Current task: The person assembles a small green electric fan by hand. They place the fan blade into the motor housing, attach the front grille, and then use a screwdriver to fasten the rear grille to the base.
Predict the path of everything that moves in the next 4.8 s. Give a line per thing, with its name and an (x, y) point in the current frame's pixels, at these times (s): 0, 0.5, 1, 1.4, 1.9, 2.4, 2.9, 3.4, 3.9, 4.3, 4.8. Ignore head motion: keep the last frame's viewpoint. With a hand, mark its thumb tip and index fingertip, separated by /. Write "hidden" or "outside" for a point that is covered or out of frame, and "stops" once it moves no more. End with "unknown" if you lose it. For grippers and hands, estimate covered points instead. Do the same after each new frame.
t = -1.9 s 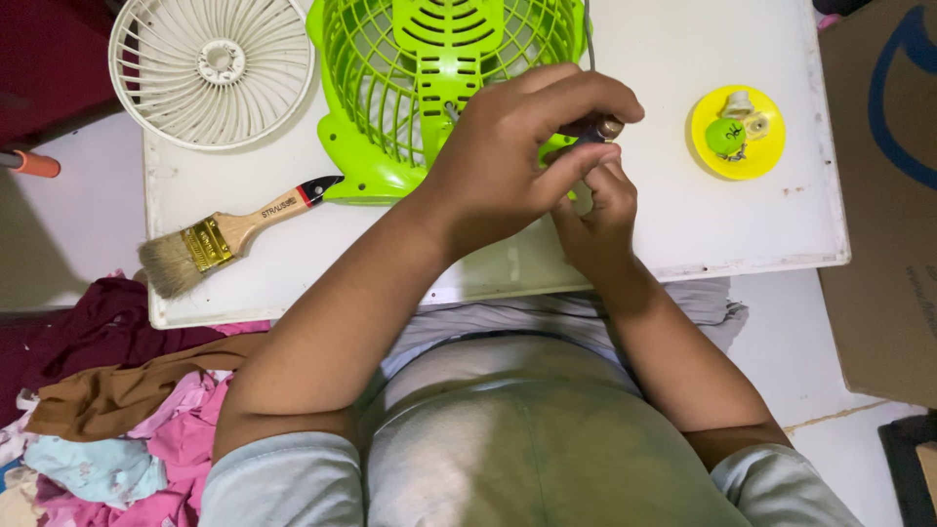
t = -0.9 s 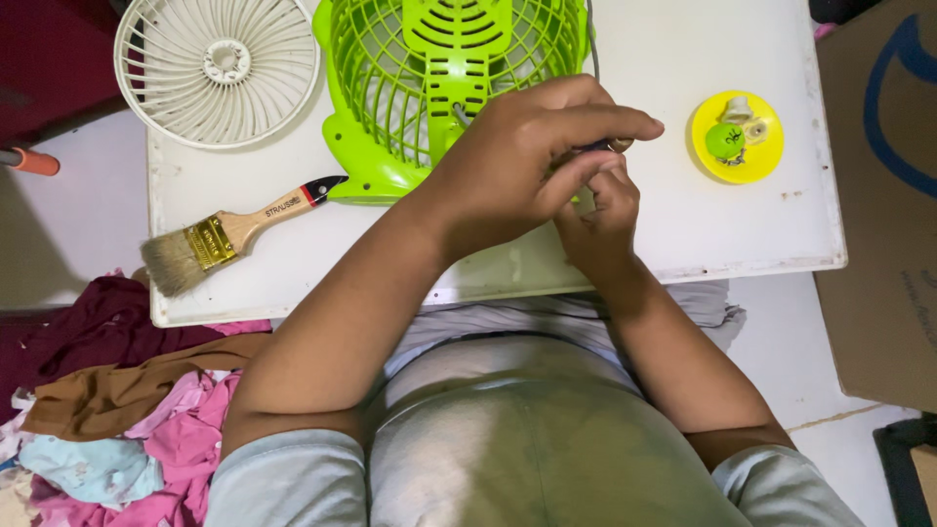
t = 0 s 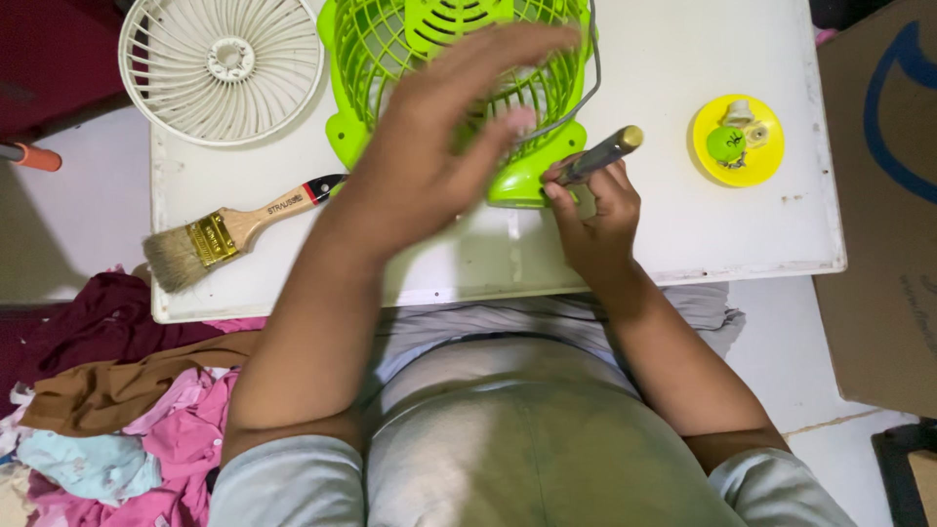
green plastic fan housing: (458, 81) (468, 84) (504, 84) (469, 77) stops
clear screwdriver with brass cap: (594, 160) (619, 122) (679, 42) (619, 11) (734, 34) (594, 136) (597, 139) (563, 154) (565, 155) (540, 172) (560, 166)
left hand: (517, 124)/(540, 64) (410, 217)/(346, 99) (470, 243)/(452, 145) (461, 227)/(459, 172) (469, 217)/(464, 179) (463, 214)/(466, 182) (513, 177)/(515, 137) (588, 164)/(577, 106) (563, 175)/(571, 109) (566, 180)/(551, 108) (567, 182)/(567, 107)
right hand: (549, 184)/(553, 174) (574, 170)/(585, 164) (647, 92)/(655, 93) (616, 43)/(614, 41) (697, 55)/(686, 65) (543, 181)/(544, 168) (543, 181)/(545, 170) (530, 186)/(540, 162) (535, 192)/(534, 178) (517, 191)/(533, 167) (538, 187)/(535, 172)

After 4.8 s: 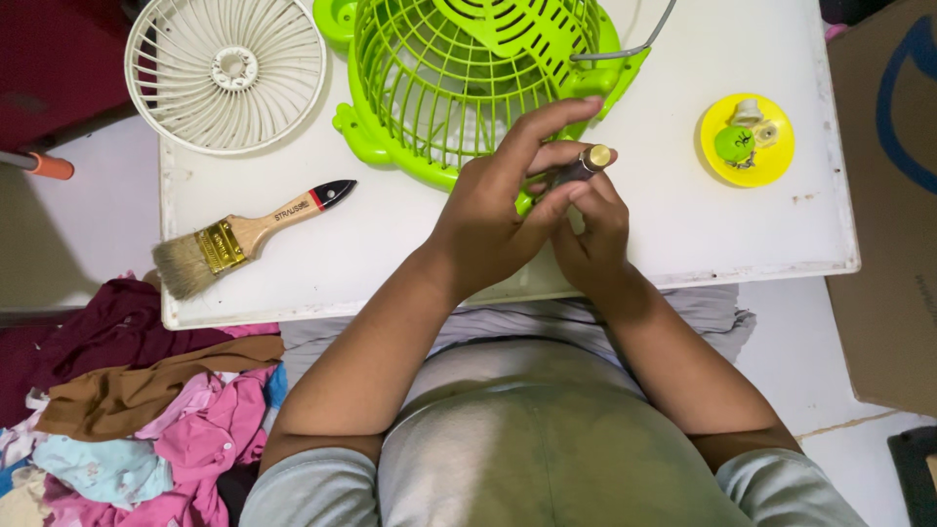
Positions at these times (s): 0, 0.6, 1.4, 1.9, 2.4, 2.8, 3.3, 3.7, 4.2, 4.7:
left hand: (578, 189)/(579, 115) (582, 197)/(588, 125) (588, 206)/(600, 144) (567, 188)/(566, 105) (582, 186)/(585, 136) (579, 195)/(607, 145) (582, 199)/(602, 148) (582, 194)/(595, 131) (585, 206)/(611, 158) (586, 198)/(601, 152)
right hand: (548, 193)/(545, 178) (539, 194)/(544, 169) (538, 196)/(550, 178) (547, 197)/(543, 181) (542, 197)/(548, 178) (546, 196)/(550, 193) (549, 203)/(544, 188) (545, 198)/(550, 192) (544, 202)/(550, 199) (536, 196)/(546, 191)

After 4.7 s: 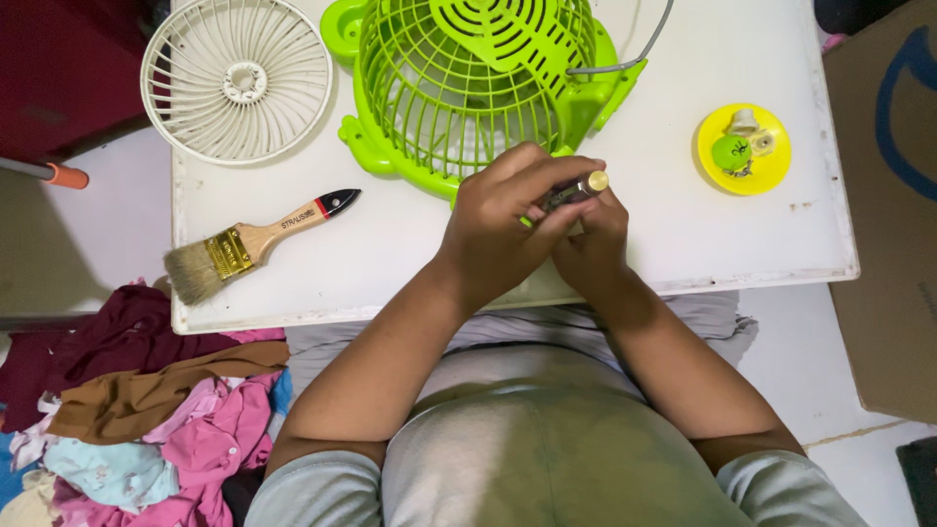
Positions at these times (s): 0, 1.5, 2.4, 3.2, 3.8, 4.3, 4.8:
green plastic fan housing: (480, 97) (480, 97) (480, 97) (496, 104) (510, 118) (508, 104) (499, 109)
clear screwdriver with brass cap: (570, 193) (572, 194) (568, 195) (602, 252) (716, 162) (706, 58) (640, 4)
left hand: (583, 206)/(596, 161) (578, 214)/(605, 164) (473, 160)/(465, 111) (391, 173)/(366, 123) (406, 214)/(393, 163) (423, 233)/(406, 187) (519, 298)/(515, 240)
right hand: (536, 205)/(545, 200) (533, 207)/(544, 200) (527, 208)/(543, 199) (550, 281)/(554, 282) (641, 188)/(647, 191) (659, 90)/(664, 95) (621, 8)/(631, 17)

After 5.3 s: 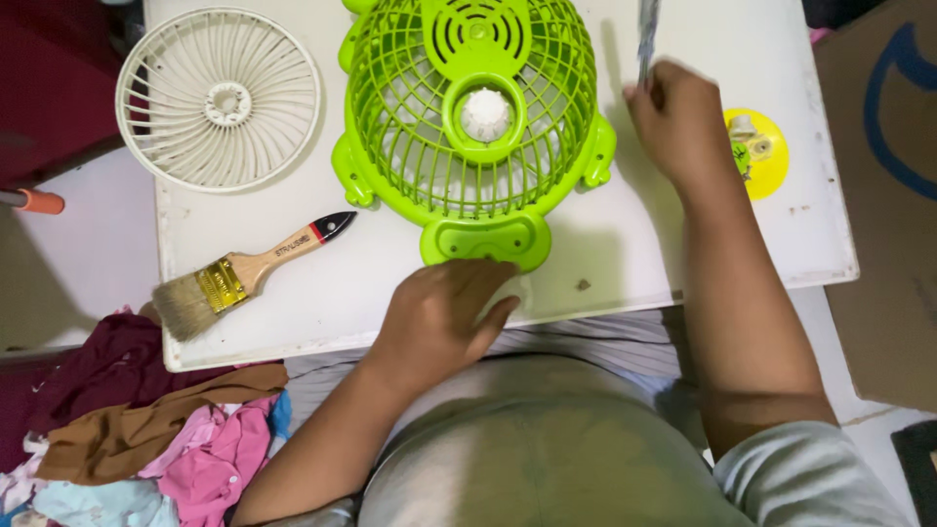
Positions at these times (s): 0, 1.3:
clear screwdriver with brass cap: (646, 41) (631, 162)
left hand: (510, 302)/(509, 265) (443, 233)/(407, 179)
right hand: (629, 90)/(651, 101) (747, 190)/(755, 177)

